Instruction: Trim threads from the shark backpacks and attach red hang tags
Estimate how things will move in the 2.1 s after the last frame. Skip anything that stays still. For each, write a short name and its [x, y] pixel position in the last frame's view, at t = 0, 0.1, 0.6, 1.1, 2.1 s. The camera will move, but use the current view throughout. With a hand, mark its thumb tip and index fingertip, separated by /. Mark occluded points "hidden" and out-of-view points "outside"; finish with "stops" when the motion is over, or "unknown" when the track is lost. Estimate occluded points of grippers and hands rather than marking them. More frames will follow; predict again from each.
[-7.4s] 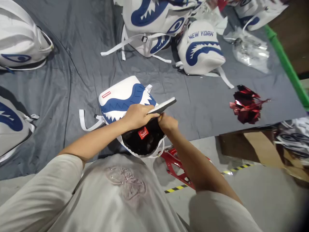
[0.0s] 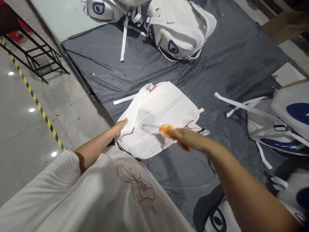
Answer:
white shark backpack: hidden [156, 118] [154, 120] [157, 122] [161, 123]
orange air blow gun: [168, 132] [168, 122] [210, 121] [220, 171] [149, 165]
right hand: [173, 123]/[178, 134] [167, 122]/[172, 133] [203, 120]/[210, 133] [221, 174]/[217, 187] [146, 167]/[148, 172]

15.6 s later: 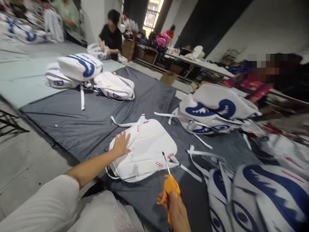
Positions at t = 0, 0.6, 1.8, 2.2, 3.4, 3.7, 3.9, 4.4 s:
white shark backpack: [144, 150] [143, 157] [145, 154] [144, 154] [148, 154] stops
orange air blow gun: [170, 188] [177, 144] [187, 162] hidden [198, 198] [164, 230] [154, 224] [145, 206]
left hand: [131, 151]/[129, 135] [122, 155]/[124, 155] [137, 173]/[137, 159] [140, 193]/[148, 180] [148, 189]/[147, 173] [120, 148]/[121, 152] [123, 150]/[126, 155] [127, 147]/[134, 159]
right hand: [161, 182]/[154, 186] [175, 140]/[174, 148] [185, 155]/[194, 163] unknown

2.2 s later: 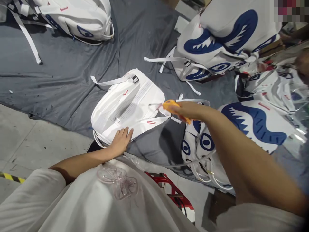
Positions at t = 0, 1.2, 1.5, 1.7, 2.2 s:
orange air blow gun: hidden [175, 134] [145, 159] [138, 157] [131, 147]
left hand: [126, 140]/[132, 130] [132, 137]/[131, 125] [97, 106]/[101, 111] [104, 108]/[107, 112] [108, 104]/[118, 115]

